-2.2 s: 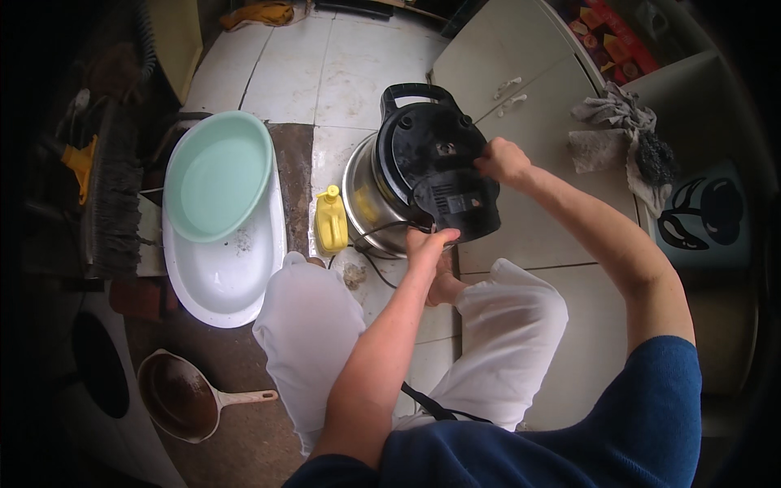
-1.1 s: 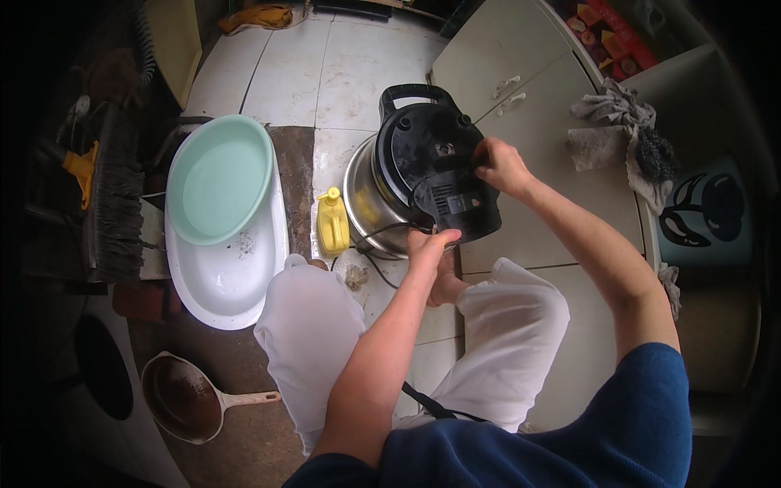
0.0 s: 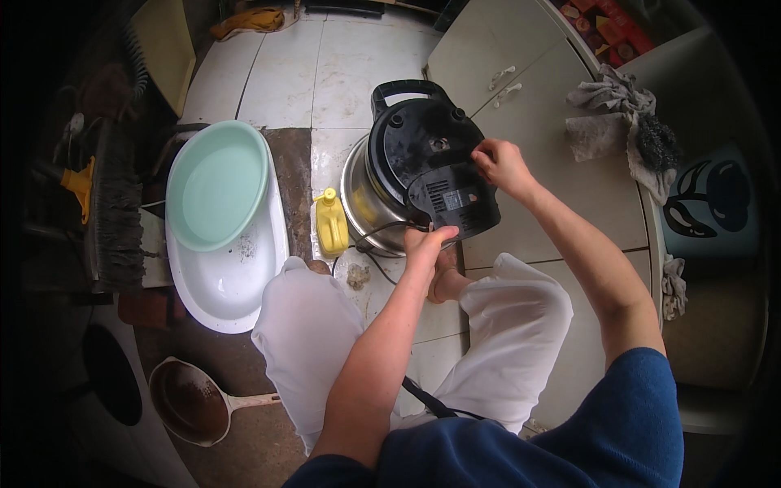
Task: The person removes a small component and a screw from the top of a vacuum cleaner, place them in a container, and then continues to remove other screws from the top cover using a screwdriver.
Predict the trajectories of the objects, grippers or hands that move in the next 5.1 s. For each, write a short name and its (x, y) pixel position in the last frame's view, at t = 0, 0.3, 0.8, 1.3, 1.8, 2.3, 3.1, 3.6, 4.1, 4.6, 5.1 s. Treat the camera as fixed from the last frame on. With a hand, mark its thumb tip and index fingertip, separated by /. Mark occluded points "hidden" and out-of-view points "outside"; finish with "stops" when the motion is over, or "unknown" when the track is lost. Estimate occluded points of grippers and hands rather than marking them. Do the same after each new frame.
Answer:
short black-handled screwdriver: (476, 160) (471, 158) (472, 153) (475, 154) (473, 159) (474, 161) (472, 162) (480, 161) (450, 159) (455, 160) (471, 165)
right hand: (473, 154)/(477, 159) (469, 150)/(472, 152) (468, 154)/(473, 152) (475, 154)/(479, 156) (475, 159)/(480, 160) (473, 160)/(478, 159) (473, 164)/(481, 162) (491, 162)/(486, 155) (455, 167)/(462, 165) (452, 169)/(459, 161) (477, 169)/(478, 164)

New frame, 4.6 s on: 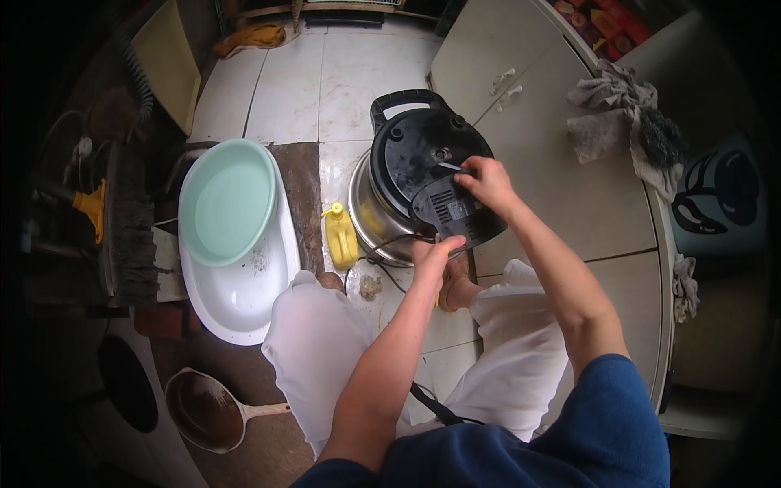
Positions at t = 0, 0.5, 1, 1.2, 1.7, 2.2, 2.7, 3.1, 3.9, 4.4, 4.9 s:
short black-handled screwdriver: (459, 168) (475, 173) (473, 169) (472, 168) (474, 163) (471, 163) (476, 166) (476, 169) (475, 171) (478, 159) (475, 167)
right hand: (456, 178)/(463, 169) (481, 177)/(482, 172) (478, 174)/(479, 172) (481, 170)/(480, 168) (484, 170)/(481, 164) (472, 165)/(480, 163) (472, 171)/(474, 167) (474, 173)/(477, 169) (477, 176)/(483, 172) (478, 175)/(481, 161) (475, 170)/(478, 167)

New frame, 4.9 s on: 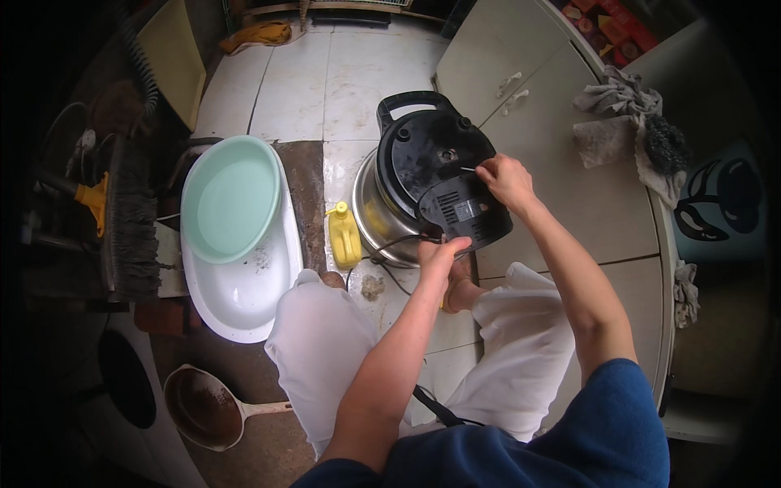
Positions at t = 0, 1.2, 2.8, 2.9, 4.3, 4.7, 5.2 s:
short black-handled screwdriver: (480, 170) (460, 175) (475, 178) stops
right hand: (480, 173)/(482, 170) (468, 180)/(464, 172) (483, 177)/(483, 178) (484, 177)/(484, 178) (480, 175)/(481, 175) stops

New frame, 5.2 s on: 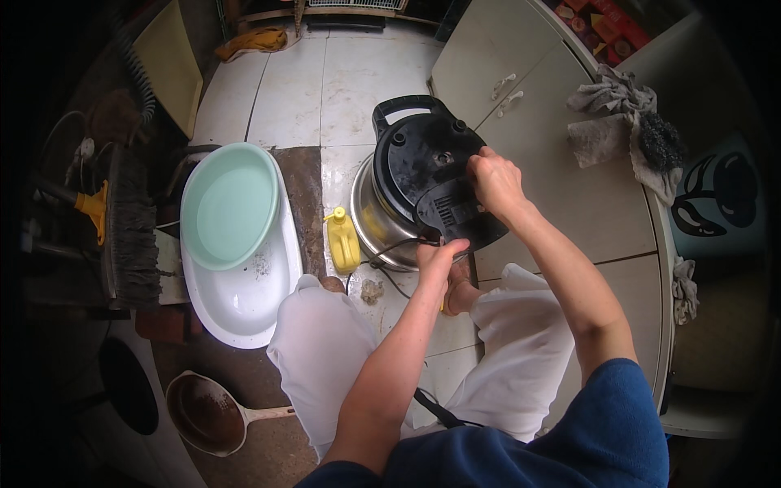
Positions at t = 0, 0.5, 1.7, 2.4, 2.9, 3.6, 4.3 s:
short black-handled screwdriver: (471, 178) (475, 181) (457, 178) (455, 172) (455, 172) (461, 175) (468, 201)
right hand: (476, 176)/(477, 173) (486, 182)/(483, 178) (465, 180)/(466, 177) (466, 181)/(466, 174) (463, 179)/(459, 171) (466, 181)/(459, 171) (464, 214)/(462, 206)

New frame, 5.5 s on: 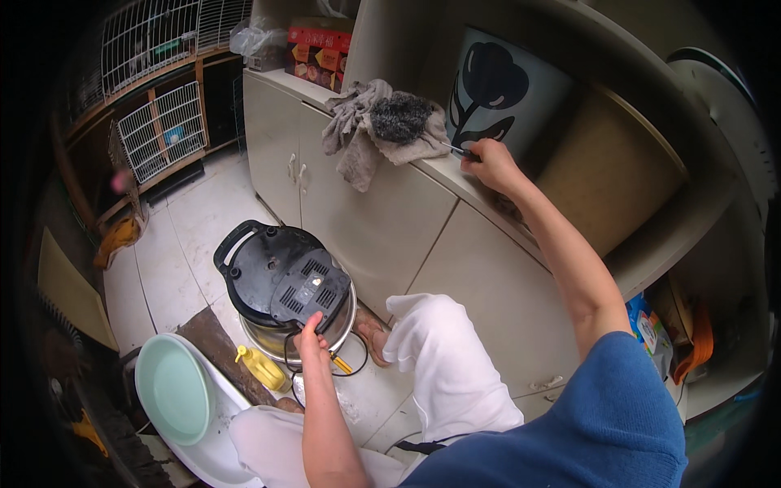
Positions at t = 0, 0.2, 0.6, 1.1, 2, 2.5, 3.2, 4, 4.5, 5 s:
thin metal screwdriver: hidden hidden (488, 138) (357, 252) (336, 250) stops
left hand: (317, 313)/(310, 321) (314, 314)/(307, 322) (316, 312)/(309, 319) (313, 320)/(307, 324) (312, 323)/(305, 325) (307, 318)/(304, 321) (301, 314)/(298, 323) stops
right hand: (462, 163)/(468, 159) (460, 166)/(464, 161) (477, 140)/(479, 141) (364, 250)/(367, 247) (337, 246)/(337, 245) (330, 246)/(333, 244) (333, 251)/(333, 250) (337, 247)/(345, 247) (335, 244)/(332, 245) (340, 243)/(338, 241)

